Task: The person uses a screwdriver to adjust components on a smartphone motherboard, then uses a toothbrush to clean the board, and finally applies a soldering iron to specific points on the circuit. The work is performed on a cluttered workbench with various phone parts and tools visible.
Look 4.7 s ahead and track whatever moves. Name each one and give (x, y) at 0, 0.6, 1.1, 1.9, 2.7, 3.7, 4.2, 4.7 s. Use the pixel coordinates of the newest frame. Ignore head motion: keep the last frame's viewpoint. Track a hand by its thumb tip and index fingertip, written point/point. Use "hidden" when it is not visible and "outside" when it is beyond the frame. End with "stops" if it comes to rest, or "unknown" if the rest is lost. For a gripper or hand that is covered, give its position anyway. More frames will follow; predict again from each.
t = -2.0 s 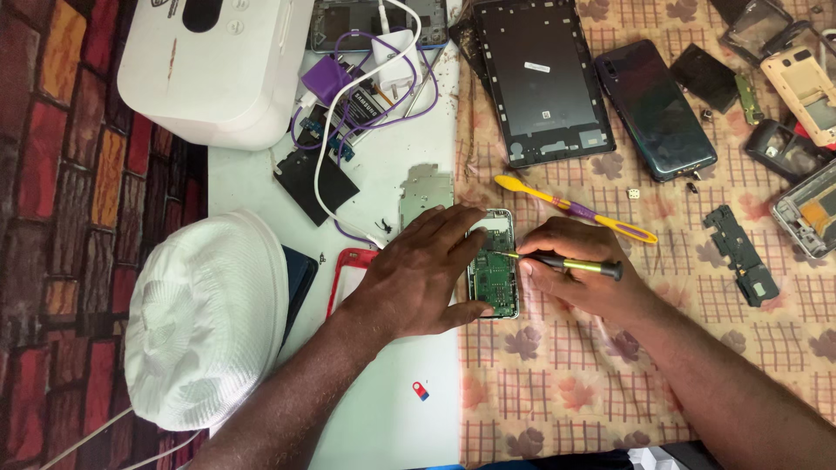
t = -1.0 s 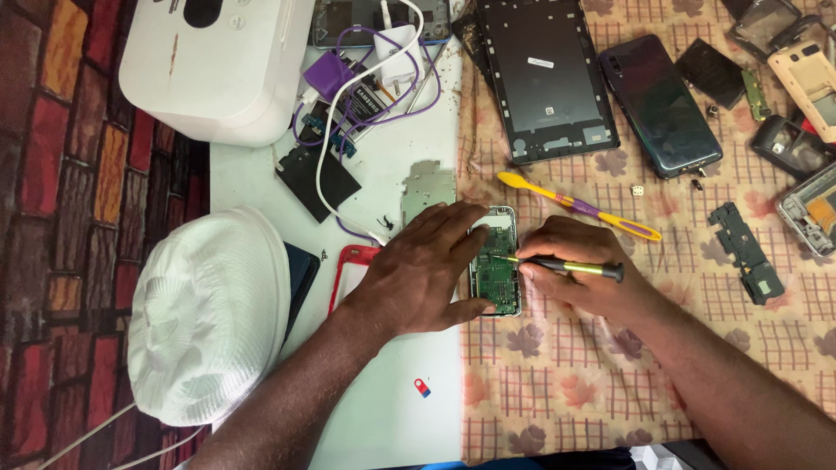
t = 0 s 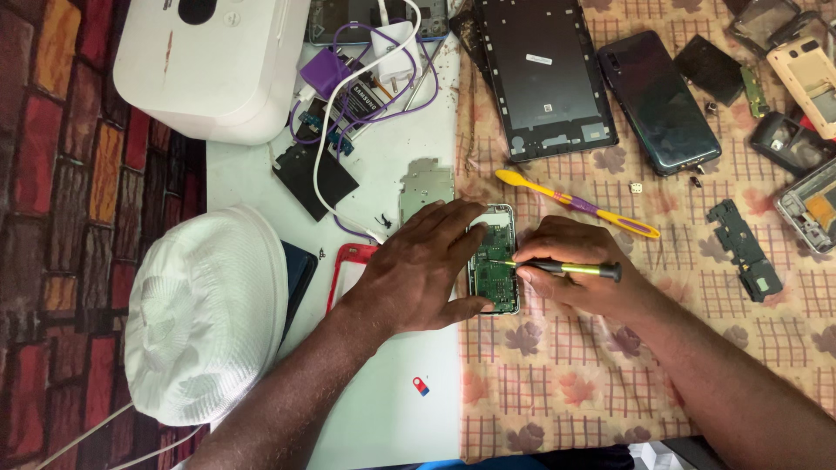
black and yellow-green precision screwdriver: (564, 266) (562, 268) (561, 268) (565, 266) (567, 263) (571, 256) (575, 252) (594, 260)
left hand: (488, 308)/(480, 227) (487, 307)/(479, 226) (487, 307)/(479, 226) (487, 307)/(479, 226) (485, 306)/(479, 227) (486, 307)/(478, 226) (486, 307)/(478, 226) (492, 284)/(478, 216)
right hand: (518, 279)/(518, 260) (517, 280)/(515, 260) (515, 281)/(513, 261) (521, 279)/(519, 262) (519, 272)/(523, 251) (523, 257)/(528, 241) (529, 253)/(533, 237) (547, 240)/(547, 227)

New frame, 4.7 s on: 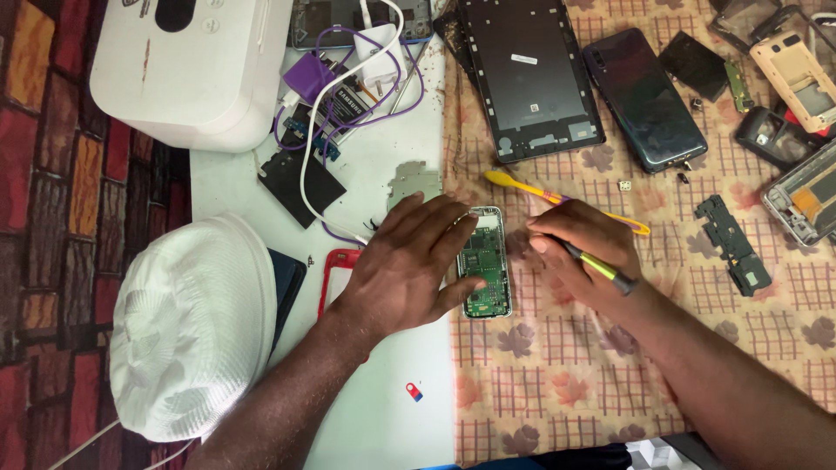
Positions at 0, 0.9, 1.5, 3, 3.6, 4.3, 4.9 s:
black and yellow-green precision screwdriver: (585, 258) (611, 245) (609, 260) (613, 227) (571, 257) stops
yellow and purple toothbrush: (559, 198) (550, 227) (554, 238) (569, 200) stops
left hand: (484, 284)/(469, 217) (471, 330)/(466, 225) (469, 323)/(468, 228) stops
right hand: (538, 239)/(538, 227) (562, 248)/(555, 226) (556, 254)/(561, 246) (568, 215)/(581, 194) (532, 265)/(533, 244) (527, 265)/(524, 244) (528, 266)/(525, 244)

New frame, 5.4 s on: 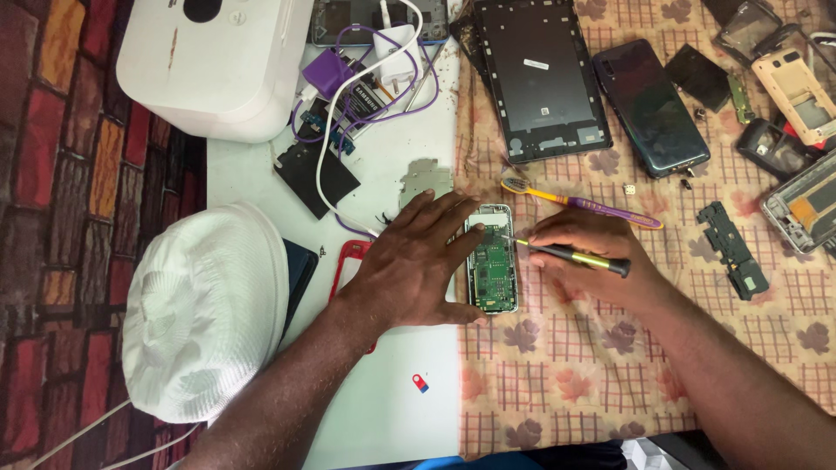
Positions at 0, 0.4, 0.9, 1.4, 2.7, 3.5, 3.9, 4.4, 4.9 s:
black and yellow-green precision screwdriver: (575, 256) (579, 255) (573, 249) (575, 246) (571, 244) (572, 241) stops
left hand: (474, 321)/(476, 229) (476, 323)/(475, 231) (475, 321)/(477, 232) (474, 323)/(482, 241) (472, 322)/(481, 248) stops

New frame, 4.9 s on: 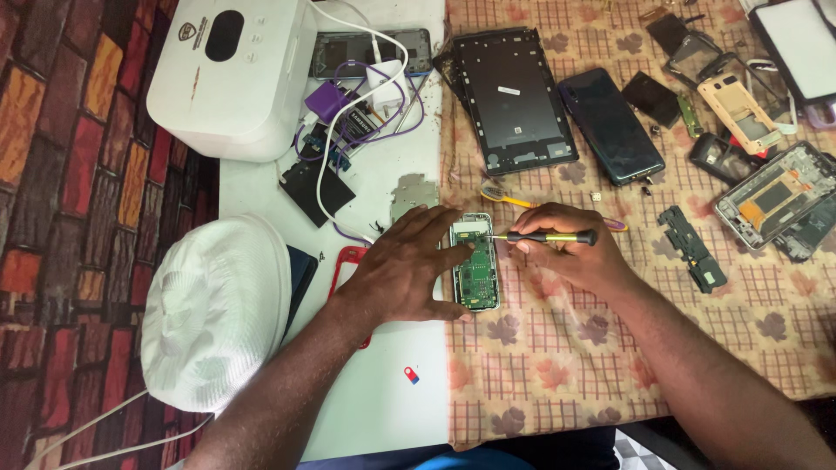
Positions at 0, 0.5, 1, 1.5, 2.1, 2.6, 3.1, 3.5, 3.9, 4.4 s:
black and yellow-green precision screwdriver: (546, 236) (544, 237) (545, 237) (542, 236) (541, 236) (540, 236) (540, 237) (539, 240) (541, 238) (589, 219)
right hand: (523, 252)/(521, 233) (521, 252)/(519, 234) (523, 252)/(520, 233) (519, 250)/(518, 231) (519, 251)/(517, 231) (520, 248)/(517, 231) (517, 251)/(515, 233) (519, 253)/(516, 234) (519, 252)/(516, 235) (572, 217)/(570, 217)

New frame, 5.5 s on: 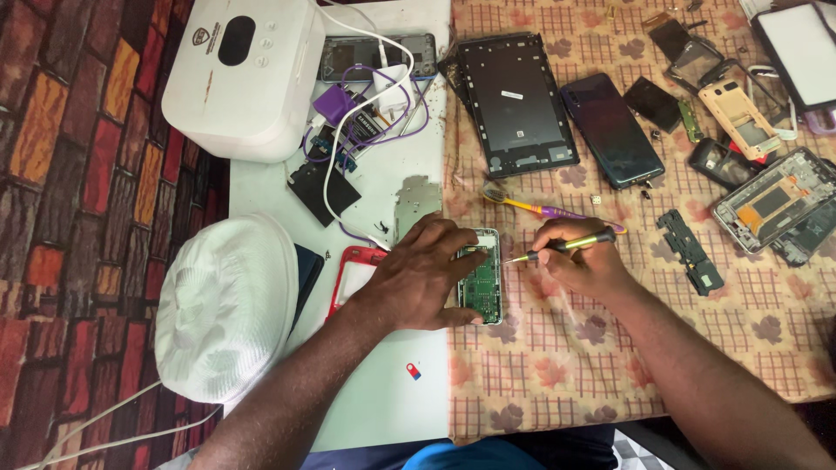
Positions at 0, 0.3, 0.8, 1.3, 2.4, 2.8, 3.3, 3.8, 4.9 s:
black and yellow-green precision screwdriver: (566, 244) (556, 246) (550, 243) (549, 245) (544, 248) (542, 249) (541, 250) (544, 249) (540, 257)
left hand: (471, 322)/(479, 254) (471, 323)/(479, 255) (475, 323)/(480, 254) (475, 325)/(481, 253) (471, 324)/(480, 253) (474, 324)/(480, 254) (473, 325)/(480, 253) (481, 315)/(477, 242) (470, 278)/(461, 227)
right hand: (540, 256)/(539, 251) (535, 255)/(533, 250) (533, 257)/(532, 251) (533, 256)/(530, 251) (529, 256)/(527, 250) (530, 258)/(526, 251) (528, 259)/(524, 252) (529, 257)/(526, 249) (536, 232)/(530, 218)

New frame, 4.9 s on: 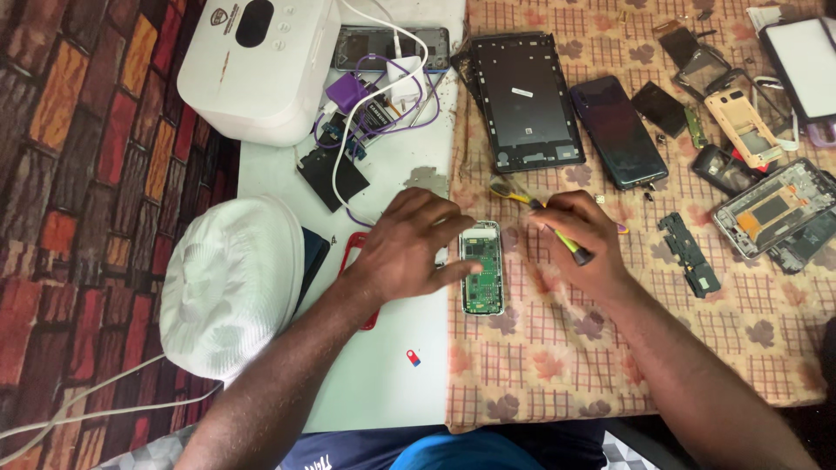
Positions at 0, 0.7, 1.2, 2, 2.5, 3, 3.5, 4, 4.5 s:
black and yellow-green precision screwdriver: (563, 238) (543, 251) (550, 277) stops
yellow and purple toothbrush: (536, 204) (536, 204) (558, 220) (570, 258) (545, 251) (565, 225) (574, 259) (606, 269) (588, 271)
left hand: (477, 270)/(469, 220) (446, 235)/(454, 227) (462, 313)/(479, 239) (463, 308)/(478, 243) (461, 308)/(479, 251) (459, 311)/(476, 252) (457, 308)/(477, 251) (455, 309)/(473, 248) (456, 315)/(475, 248)
right hand: (542, 229)/(537, 214) (550, 258)/(549, 246) (572, 229)/(571, 204) (562, 265)/(549, 238) (545, 250)/(543, 223) (557, 227)/(558, 204) (576, 261)/(565, 238) (597, 265)/(603, 247) (590, 281)/(585, 260)

